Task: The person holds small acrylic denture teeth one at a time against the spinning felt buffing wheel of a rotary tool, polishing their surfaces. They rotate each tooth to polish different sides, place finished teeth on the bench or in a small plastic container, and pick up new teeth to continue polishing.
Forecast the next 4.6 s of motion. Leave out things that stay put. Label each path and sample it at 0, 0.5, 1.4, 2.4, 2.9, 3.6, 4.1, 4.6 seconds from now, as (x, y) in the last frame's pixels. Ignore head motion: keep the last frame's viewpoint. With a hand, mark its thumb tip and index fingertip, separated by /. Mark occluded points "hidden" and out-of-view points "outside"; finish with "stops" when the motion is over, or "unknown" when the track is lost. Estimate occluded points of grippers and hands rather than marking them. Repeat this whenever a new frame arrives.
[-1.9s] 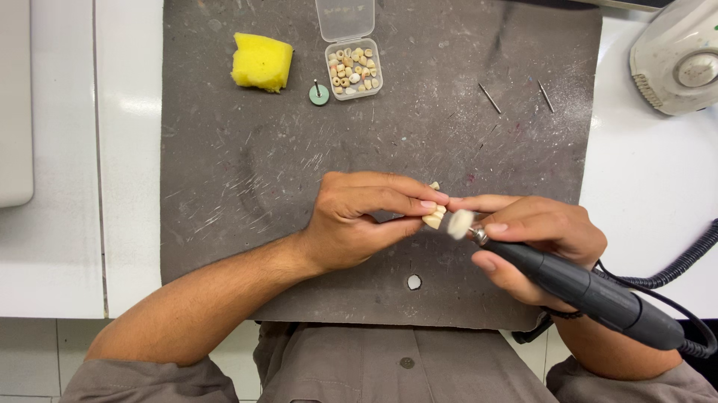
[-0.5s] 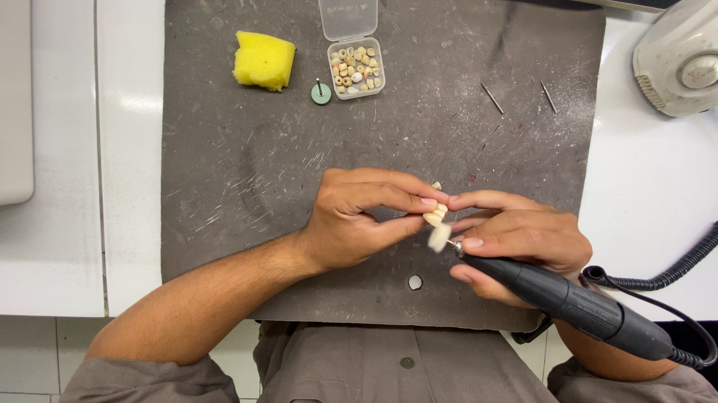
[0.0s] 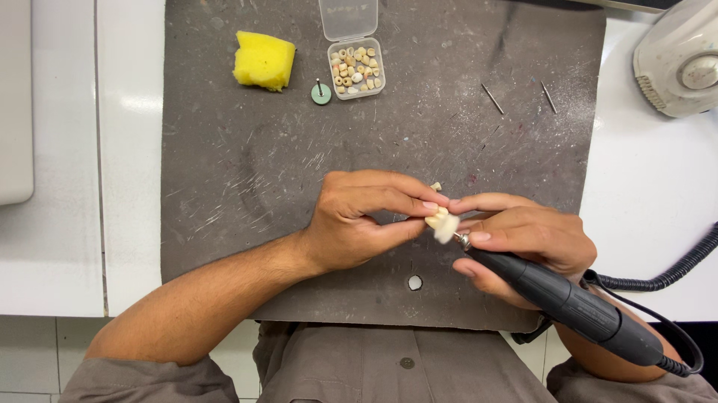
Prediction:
black rotary tool with felt wheel: (559, 298) (579, 277) (592, 270) (603, 251) (575, 255) (552, 252) (539, 257) (461, 263)
short wide denture teeth segment: (436, 217) (440, 215) (442, 223) (383, 136) (395, 145) (445, 198) (434, 204) (387, 151)
long narrow denture teeth segment: (436, 187) (436, 187) (436, 187) (423, 212) (432, 224) (432, 224) (432, 224) (437, 228)
left hand: (425, 222)/(431, 211) (424, 223)/(428, 212) (423, 236)/(425, 227) (404, 212)/(421, 202) (396, 153)/(406, 136) (427, 207)/(444, 190) (428, 211)/(433, 194) (395, 162)/(396, 141)
right hand: (458, 256)/(476, 232) (487, 238)/(501, 212) (492, 243)/(502, 221) (536, 188)/(529, 163) (508, 182)/(502, 162) (464, 199)/(492, 167) (460, 197)/(485, 171) (421, 241)/(440, 217)

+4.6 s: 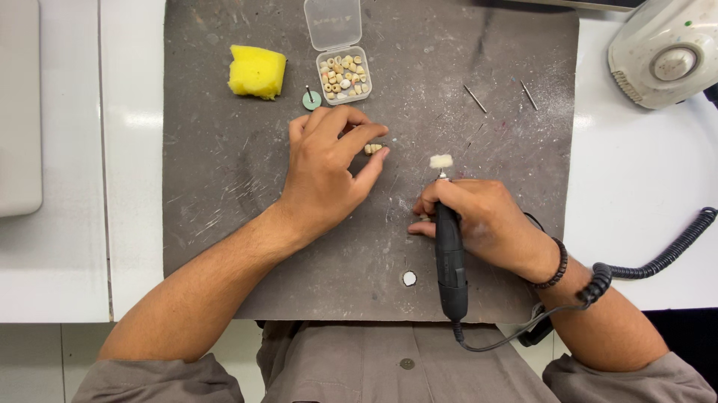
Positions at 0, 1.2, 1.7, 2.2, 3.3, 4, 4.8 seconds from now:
black rotary tool with felt wheel: (450, 252) (511, 187) (502, 184) (498, 178) (497, 168) (498, 171) (488, 232)
short wide denture teeth segment: (374, 148) hidden (278, 166) stops
long narrow denture teeth segment: (424, 217) hidden (271, 173) stops
yellow sponge: (257, 72) (257, 72) (257, 72) (257, 72) (264, 63) (261, 0) (261, 0)
small clear plastic box of teeth: (343, 75) (343, 75) (343, 75) (343, 75) (343, 75) (386, 146) (391, 164)
left hand: (383, 158)/(383, 137) (374, 172)/(374, 160) outside unknown
right hand: (411, 233)/(428, 208) (452, 141)/(475, 133) (446, 140)/(471, 131) (444, 135)/(468, 128) (446, 127)/(462, 121) (446, 129)/(466, 121) (427, 182)/(451, 169)

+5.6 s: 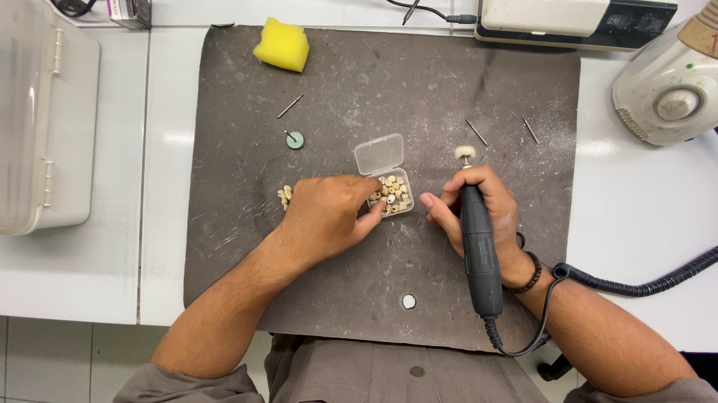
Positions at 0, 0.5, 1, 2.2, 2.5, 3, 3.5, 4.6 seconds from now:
small clear plastic box of teeth: (390, 193) (388, 192) (388, 192) (388, 192) (388, 192) (388, 192) (388, 192) (379, 203)
left hand: (384, 207)/(381, 188) (385, 210)/(391, 188) (384, 232)/(391, 207) (382, 218)/(397, 196) (374, 201)/(381, 179) (361, 196)/(370, 182) (364, 216)/(377, 191) (365, 225)/(368, 212)

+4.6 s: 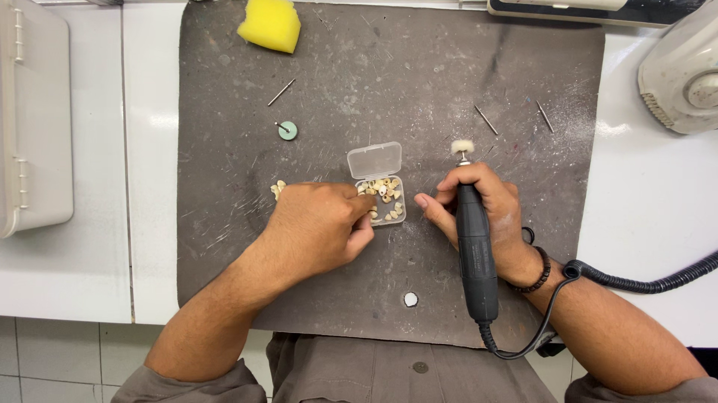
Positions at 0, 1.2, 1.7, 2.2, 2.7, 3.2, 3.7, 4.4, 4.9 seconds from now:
black rotary tool with felt wheel: (476, 249) (474, 250) (474, 251) (475, 250) (474, 250) (474, 250) (509, 258) (531, 243) (530, 245)
left hand: (366, 222)/(368, 209) (377, 237)/(376, 222) (400, 242)/(391, 197) (398, 234)/(392, 194) (387, 207)/(388, 194) (378, 214)/(377, 205) (402, 230)/(407, 219) (420, 251)/(410, 184) (417, 247)/(407, 183)
right hand: (420, 202)/(443, 186) (419, 204)/(443, 188) (420, 204)/(443, 188) (420, 205)/(443, 188) (419, 203)/(442, 187) (420, 203)/(441, 187) (429, 218)/(451, 195) (440, 228)/(463, 194) (439, 231)/(465, 192)

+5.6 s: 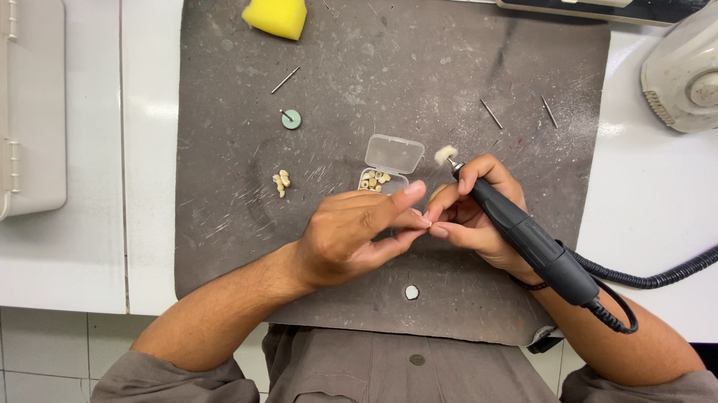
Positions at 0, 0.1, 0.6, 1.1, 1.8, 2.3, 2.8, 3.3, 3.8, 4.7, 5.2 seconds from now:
black rotary tool with felt wheel: (530, 238) (527, 239) (520, 252) (520, 254) (486, 292) (487, 288) (492, 290) (513, 275) (508, 272) (508, 267) (504, 251)
left hand: (420, 234)/(417, 182) (420, 233)/(417, 185) (415, 235)/(417, 197) (418, 232)/(420, 196) (416, 240)/(429, 187) (421, 243)/(431, 185) (419, 237)/(423, 185) (417, 236)/(423, 187) (416, 232)/(424, 187) (411, 213)/(416, 198) (379, 199)/(391, 189)
right hand: (439, 225)/(465, 187) (439, 224)/(466, 188) (436, 225)/(470, 196) (436, 226)/(470, 196) (434, 255)/(487, 252) (434, 255)/(488, 249) (436, 246)/(477, 231) (441, 230)/(477, 209) (438, 226)/(473, 206) (438, 216)/(468, 198) (442, 195)/(468, 183)

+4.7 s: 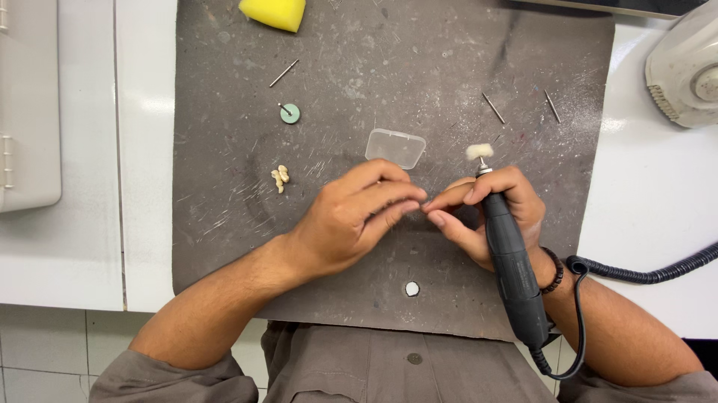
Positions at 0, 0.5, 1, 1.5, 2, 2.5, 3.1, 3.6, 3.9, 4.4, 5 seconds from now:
black rotary tool with felt wheel: (512, 262) (507, 246) (570, 243) (590, 248) (576, 266) (569, 268) (567, 273) (570, 280) (554, 281) (556, 280) (563, 272)
single acrylic denture tooth: hidden hidden (404, 190) (418, 205) (429, 232) (429, 235) (430, 234) (423, 224) (421, 229) (422, 233) (424, 239)
left hand: (413, 208)/(418, 193) (380, 195)/(393, 184) (396, 198)/(407, 183) (407, 210)/(413, 181) (418, 241)/(418, 220) (417, 241)/(419, 222) (419, 242)/(421, 221) (420, 235)/(413, 215) (417, 237)/(415, 217) (417, 244)/(405, 232) (416, 254)/(403, 248)
right hand: (440, 211)/(471, 192) (444, 189)/(471, 177) (522, 206)/(477, 173) (490, 212)/(492, 193) (472, 252)/(479, 230) (465, 253)/(471, 232) (468, 249)/(476, 227) (468, 248)/(478, 226) (453, 253)/(463, 232) (454, 253)/(469, 233) (469, 243)/(485, 221)

